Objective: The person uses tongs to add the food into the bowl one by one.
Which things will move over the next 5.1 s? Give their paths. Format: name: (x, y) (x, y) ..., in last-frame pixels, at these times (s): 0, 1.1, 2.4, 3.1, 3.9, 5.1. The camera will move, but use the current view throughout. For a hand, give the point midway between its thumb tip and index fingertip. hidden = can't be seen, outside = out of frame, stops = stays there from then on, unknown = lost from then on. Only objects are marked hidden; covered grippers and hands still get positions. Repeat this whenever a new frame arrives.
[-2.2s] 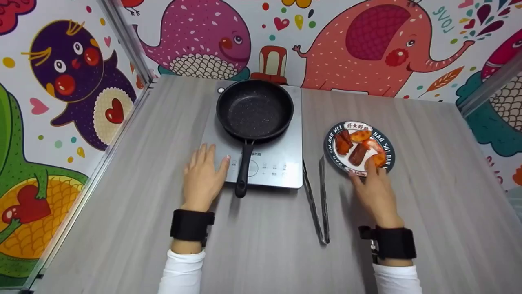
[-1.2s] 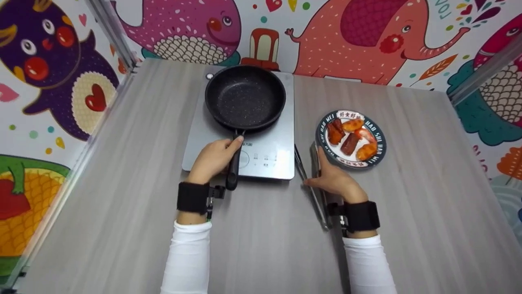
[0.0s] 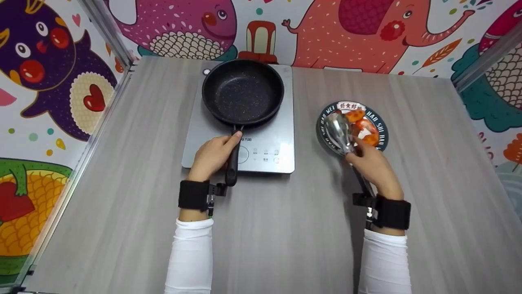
metal tongs: (352, 153) (395, 160) (380, 158) (381, 160) (379, 160) (375, 155)
orange chicken wing: (370, 140) (370, 140) (370, 140) (370, 140) (364, 141) (360, 137)
right hand: (349, 149) (394, 152) (379, 154) (377, 157) (378, 161) (373, 158)

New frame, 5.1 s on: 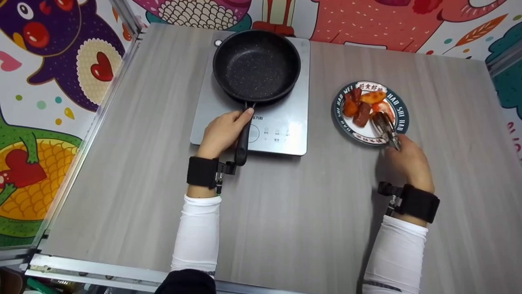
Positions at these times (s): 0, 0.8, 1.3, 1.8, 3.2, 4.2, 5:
metal tongs: (393, 141) (393, 140) (382, 133) (367, 125) (306, 66) (267, 55) (264, 52)
orange chicken wing: (379, 122) (378, 116) (366, 108) (350, 96) (276, 55) (246, 51) (247, 50)
right hand: (390, 144) (391, 143) (380, 137) (364, 129) (310, 78) (266, 69) (266, 68)

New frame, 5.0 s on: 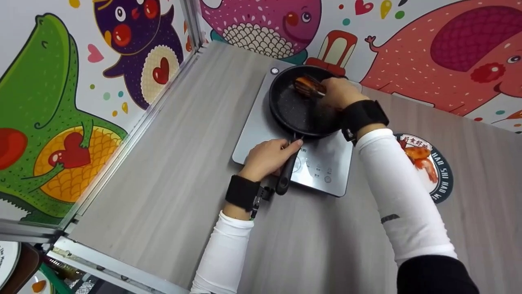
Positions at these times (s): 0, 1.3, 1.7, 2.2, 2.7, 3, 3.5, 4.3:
metal tongs: (321, 90) (332, 87) (324, 85) (331, 87) (351, 101) (361, 111) (386, 140) (393, 176)
right hand: (320, 104) (318, 91) (318, 85) (326, 92) (357, 109) (368, 120) (374, 139) (389, 174)

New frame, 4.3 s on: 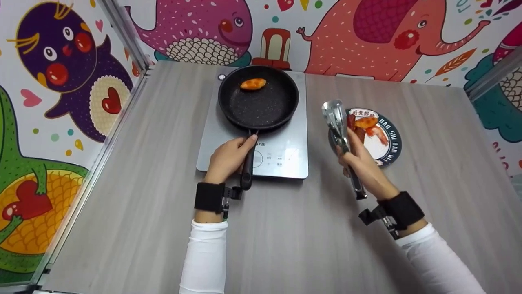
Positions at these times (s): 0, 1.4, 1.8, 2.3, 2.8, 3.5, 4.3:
metal tongs: (344, 147) (358, 148) (378, 147) (393, 144) (371, 155) (359, 159) (354, 150)
right hand: (340, 146) (357, 144) (377, 141) (389, 140) (372, 149) (355, 154) (350, 145)

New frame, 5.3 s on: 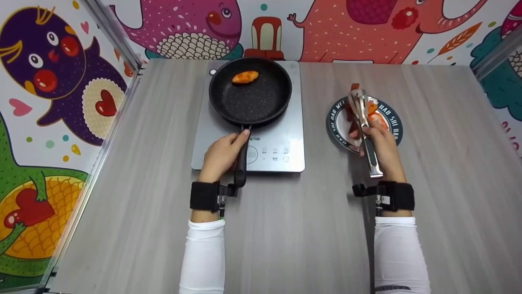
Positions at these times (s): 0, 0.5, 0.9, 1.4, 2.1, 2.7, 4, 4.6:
metal tongs: (365, 132) (365, 129) (365, 129) (361, 128) (324, 138) (302, 137) (292, 107) (289, 99)
reddish-brown chicken drumstick: (355, 94) (356, 86) (357, 86) (353, 83) (304, 90) (279, 93) (269, 82) (268, 81)
right hand: (362, 128) (365, 123) (365, 122) (362, 121) (322, 129) (301, 130) (289, 104) (284, 97)

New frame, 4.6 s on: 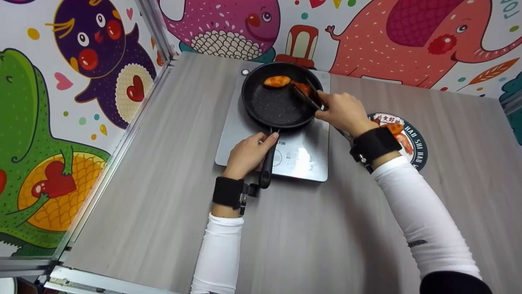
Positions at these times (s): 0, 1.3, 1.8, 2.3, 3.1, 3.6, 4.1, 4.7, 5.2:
metal tongs: (321, 109) (321, 115) (333, 137) (339, 148) (376, 143) (420, 142) (450, 147) (423, 160) (416, 166)
right hand: (316, 106) (317, 114) (326, 132) (333, 144) (373, 140) (414, 143) (443, 148) (425, 154) (415, 162)

